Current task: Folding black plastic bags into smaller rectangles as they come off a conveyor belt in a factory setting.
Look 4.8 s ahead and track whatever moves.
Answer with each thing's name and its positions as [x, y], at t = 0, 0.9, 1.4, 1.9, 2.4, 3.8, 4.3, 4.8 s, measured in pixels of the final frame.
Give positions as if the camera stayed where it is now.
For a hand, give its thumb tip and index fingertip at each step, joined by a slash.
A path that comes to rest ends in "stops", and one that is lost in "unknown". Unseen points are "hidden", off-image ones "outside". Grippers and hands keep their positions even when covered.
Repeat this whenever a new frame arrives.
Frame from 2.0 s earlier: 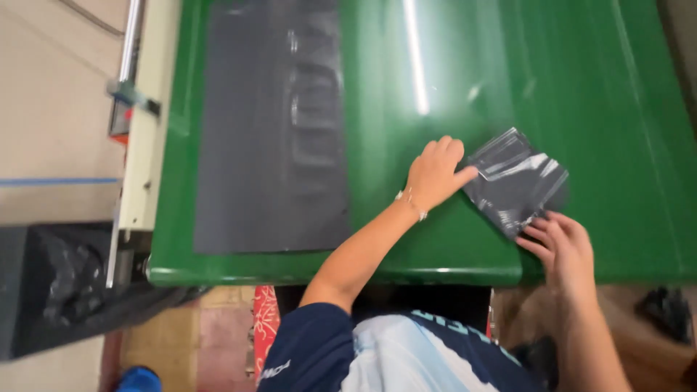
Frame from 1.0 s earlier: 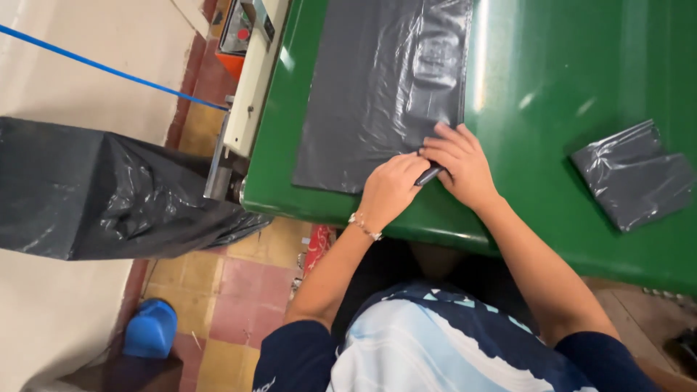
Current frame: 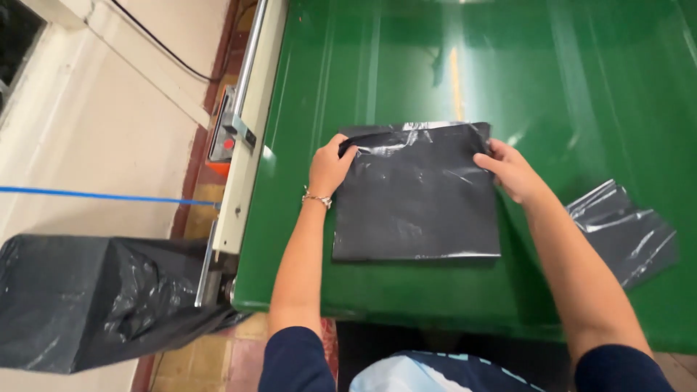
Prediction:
black plastic bag: [416, 194] [414, 207] [412, 219] [448, 237] [435, 217] [582, 239] [689, 367] outside
left hand: [358, 150]/[352, 145] [326, 167]/[368, 176] [362, 251]/[355, 232] [433, 264]/[425, 264] [413, 211]/[411, 211] [594, 221]/[568, 201] outside outside
right hand: [474, 159]/[475, 151] [457, 176]/[456, 171] [457, 252]/[458, 240] [428, 293]/[420, 281] [470, 233]/[462, 231] [630, 260]/[674, 237] outside outside

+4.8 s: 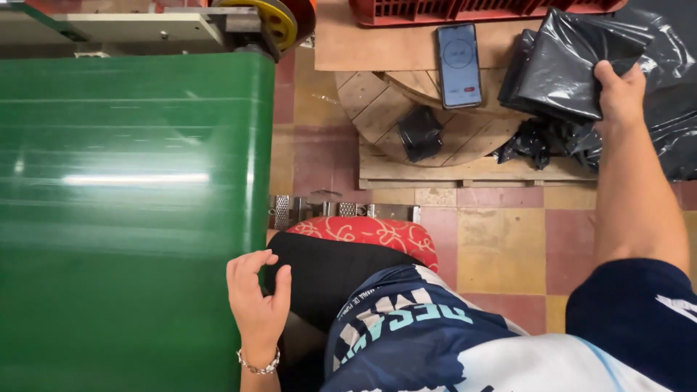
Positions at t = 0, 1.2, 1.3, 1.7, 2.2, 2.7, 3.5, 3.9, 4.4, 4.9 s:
black plastic bag: hidden hidden hidden outside [34, 234] [92, 235] [54, 361] [146, 255] [152, 246] [142, 250]
left hand: [281, 264]/[270, 252] [269, 339]/[266, 337] [266, 348]/[262, 345] [262, 383]/[256, 385] [251, 359]/[241, 365] [278, 290]/[219, 288] outside [77, 317]/[88, 325] [86, 319]/[89, 324] [72, 317]/[46, 335]

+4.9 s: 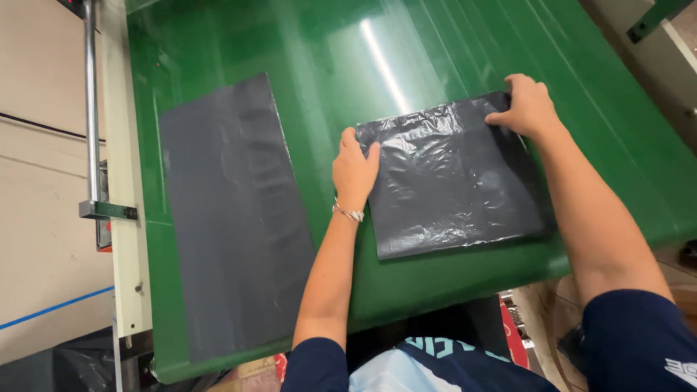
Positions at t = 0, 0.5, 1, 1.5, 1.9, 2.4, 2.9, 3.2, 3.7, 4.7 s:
black plastic bag: [452, 177] [455, 180] [454, 212] [463, 211] [461, 207] [482, 211] [492, 211] [481, 211] stops
black plastic bag: [232, 218] [232, 218] [232, 218] [232, 218] [232, 218] [232, 218] [232, 218] [232, 218] [222, 224] [281, 244]
left hand: [376, 147]/[354, 134] [448, 224]/[444, 190] [367, 231]/[370, 206] [454, 234]/[439, 191] [403, 256]/[395, 258] [448, 176]/[445, 190] [466, 187]/[435, 184] [343, 308]/[319, 267] [296, 301]/[292, 296] [222, 294]/[215, 290]
right hand: [490, 119]/[509, 83] [486, 115]/[492, 94] [537, 221]/[522, 221] [438, 215]/[445, 178] [428, 257]/[427, 218] [501, 226]/[494, 226] [533, 256]/[541, 244] [375, 299]/[372, 270] [320, 291]/[283, 260] [362, 268]/[351, 259]

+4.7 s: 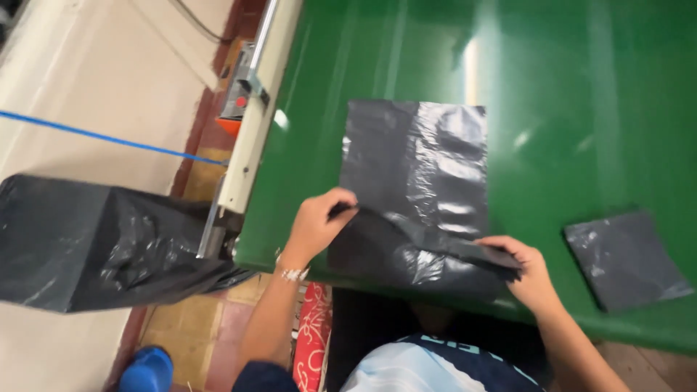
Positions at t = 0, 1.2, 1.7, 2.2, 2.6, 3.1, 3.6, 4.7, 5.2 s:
black plastic bag: [416, 196] [414, 175] [424, 161] [416, 157] [417, 175] [410, 187] [416, 189] [536, 245] [611, 260]
left hand: [359, 211]/[357, 204] [269, 113]/[246, 100] [392, 127]/[384, 108] [426, 156]/[418, 127] [350, 106]/[388, 129] [354, 215]/[357, 183] [368, 215]/[363, 221] [539, 226]/[533, 215] [617, 234]/[597, 222]
right hand: [487, 256]/[480, 242] [474, 157]/[470, 160] [490, 117]/[487, 121] [461, 115]/[477, 97] [469, 143]/[470, 137] [454, 223]/[457, 220] [421, 244]/[422, 209] [553, 272]/[581, 264] [644, 289]/outside

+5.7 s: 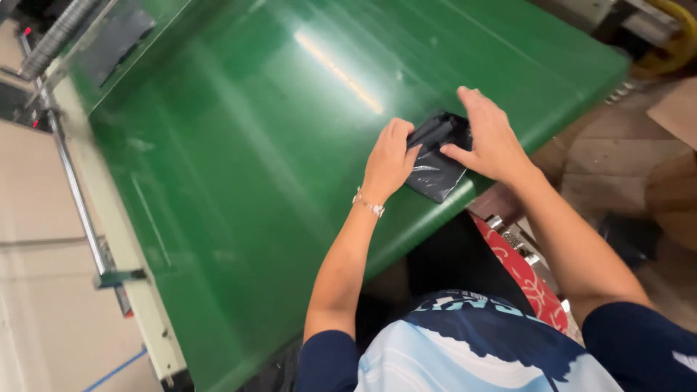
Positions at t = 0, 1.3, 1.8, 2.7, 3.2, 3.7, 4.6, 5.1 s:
crumpled black plastic bag: hidden hidden outside outside outside outside [381, 84] [378, 85]
left hand: [419, 145]/[412, 134] [475, 238]/[468, 223] [371, 265]/[365, 254] [298, 291]/[291, 280] [309, 278]/[306, 267] [331, 240]/[326, 237] [404, 89]/[380, 78] [375, 74]/[374, 71]

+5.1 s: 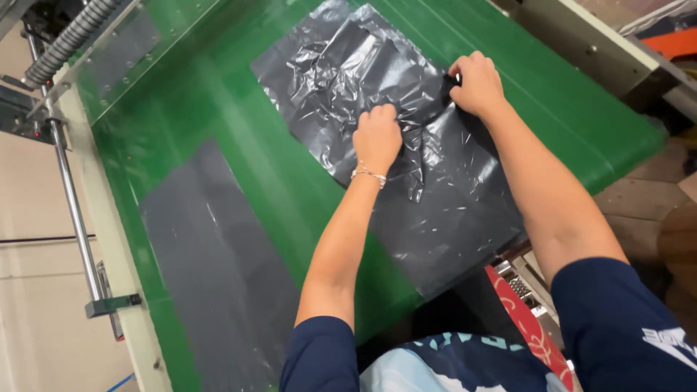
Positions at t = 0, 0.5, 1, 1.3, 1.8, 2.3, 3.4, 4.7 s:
crumpled black plastic bag: [392, 136] [387, 134] [390, 140] [403, 146] [399, 157] [395, 157] [418, 160] [409, 151]
left hand: [390, 123]/[389, 121] [320, 75]/[320, 83] [386, 127]/[391, 120] [427, 179]/[428, 178] [401, 154]/[384, 122] [439, 156]/[411, 128] [488, 216]/[477, 208] [455, 220]/[455, 205]
right hand: [458, 90]/[451, 75] [435, 97]/[443, 86] [463, 145]/[467, 120] [491, 172]/[502, 144] [514, 173]/[519, 165] [526, 195]/[527, 168] [528, 210]/[550, 183] [468, 106]/[452, 98]

